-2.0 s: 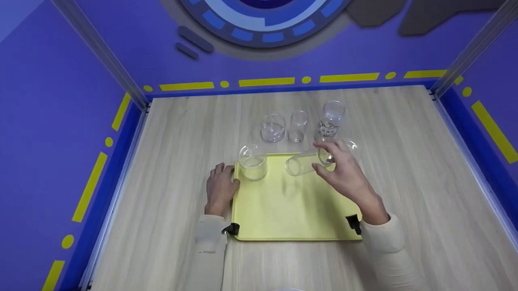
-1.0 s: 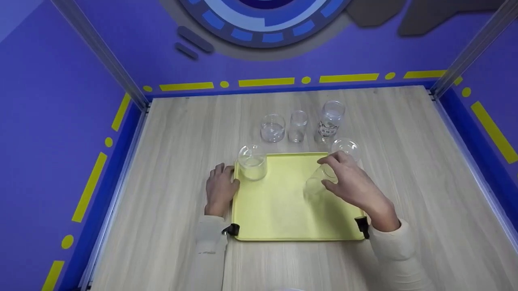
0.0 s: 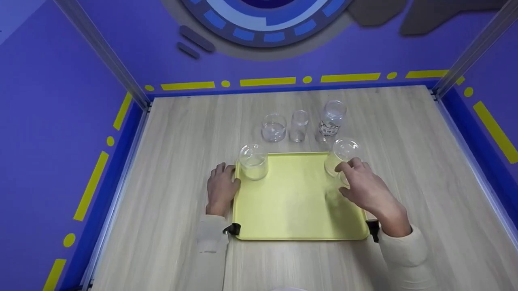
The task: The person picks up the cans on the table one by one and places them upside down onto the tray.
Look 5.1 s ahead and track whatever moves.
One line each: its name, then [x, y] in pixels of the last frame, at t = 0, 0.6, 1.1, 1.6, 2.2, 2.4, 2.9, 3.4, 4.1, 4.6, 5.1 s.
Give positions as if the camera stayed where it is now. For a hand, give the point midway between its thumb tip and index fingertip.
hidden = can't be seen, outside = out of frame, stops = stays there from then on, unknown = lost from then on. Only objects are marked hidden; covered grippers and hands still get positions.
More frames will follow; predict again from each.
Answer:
right hand: [342, 183] [348, 187] [349, 187] [350, 188] [348, 185] [346, 182] [348, 167] [346, 149] [345, 133] [342, 123] [337, 116]

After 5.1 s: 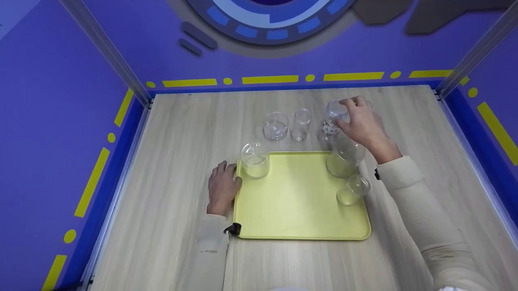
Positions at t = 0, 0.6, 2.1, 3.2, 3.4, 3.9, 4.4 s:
tall clear can with floral label: [333, 122] [333, 122] [332, 124] [333, 120] [336, 118] [342, 116] [346, 117]
right hand: [340, 115] [336, 112] [335, 113] [344, 107] [348, 105] [360, 103] [368, 105]

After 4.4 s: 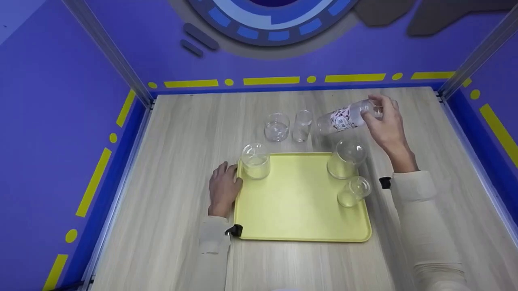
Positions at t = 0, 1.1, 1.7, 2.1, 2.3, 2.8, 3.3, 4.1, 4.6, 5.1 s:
tall clear can with floral label: [347, 118] [346, 125] [341, 130] [337, 134] [334, 136] [328, 141] [327, 144] stops
left hand: [241, 175] [241, 175] [241, 175] [241, 175] [241, 175] [241, 175] [237, 169] [234, 151] [248, 147] [265, 145]
right hand: [369, 107] [377, 118] [373, 124] [370, 129] [367, 131] [361, 135] [359, 138] stops

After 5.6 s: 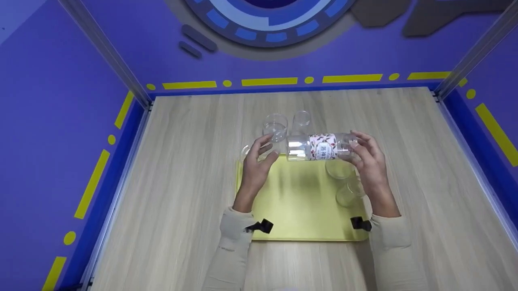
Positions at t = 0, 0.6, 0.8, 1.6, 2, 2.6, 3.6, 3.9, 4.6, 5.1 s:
tall clear can with floral label: [323, 147] [322, 147] [321, 147] [321, 148] [320, 148] [316, 148] [298, 146] [291, 148] [280, 153] [277, 156]
left hand: [278, 146] [290, 144] [293, 143] [295, 144] [294, 145] [291, 145] [274, 144] [269, 145] [261, 147] [259, 149]
right hand: [355, 140] [353, 140] [353, 140] [353, 141] [352, 141] [351, 143] [364, 152] [368, 157] [371, 168] [374, 178]

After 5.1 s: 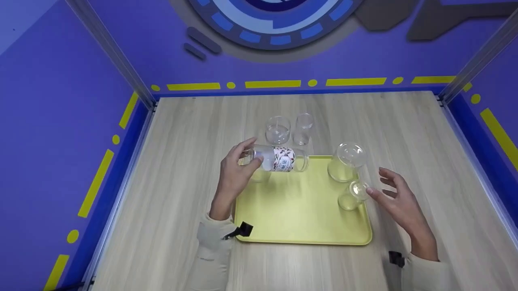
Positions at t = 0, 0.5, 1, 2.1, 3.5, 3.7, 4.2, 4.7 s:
tall clear can with floral label: [279, 158] [275, 161] [269, 169] [262, 177] [254, 187] stops
left hand: [262, 151] [260, 153] [260, 158] [260, 167] [259, 174] [260, 175] [267, 178] [267, 179]
right hand: [377, 182] [372, 190] [366, 199] [369, 206] stops

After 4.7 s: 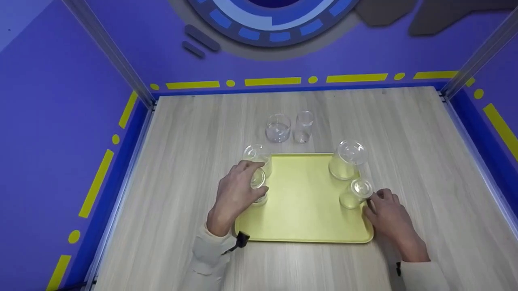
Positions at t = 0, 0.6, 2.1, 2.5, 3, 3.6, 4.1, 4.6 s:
left hand: [268, 178] [266, 176] [292, 147] [299, 140] [309, 133] [316, 124] [320, 120] [325, 113]

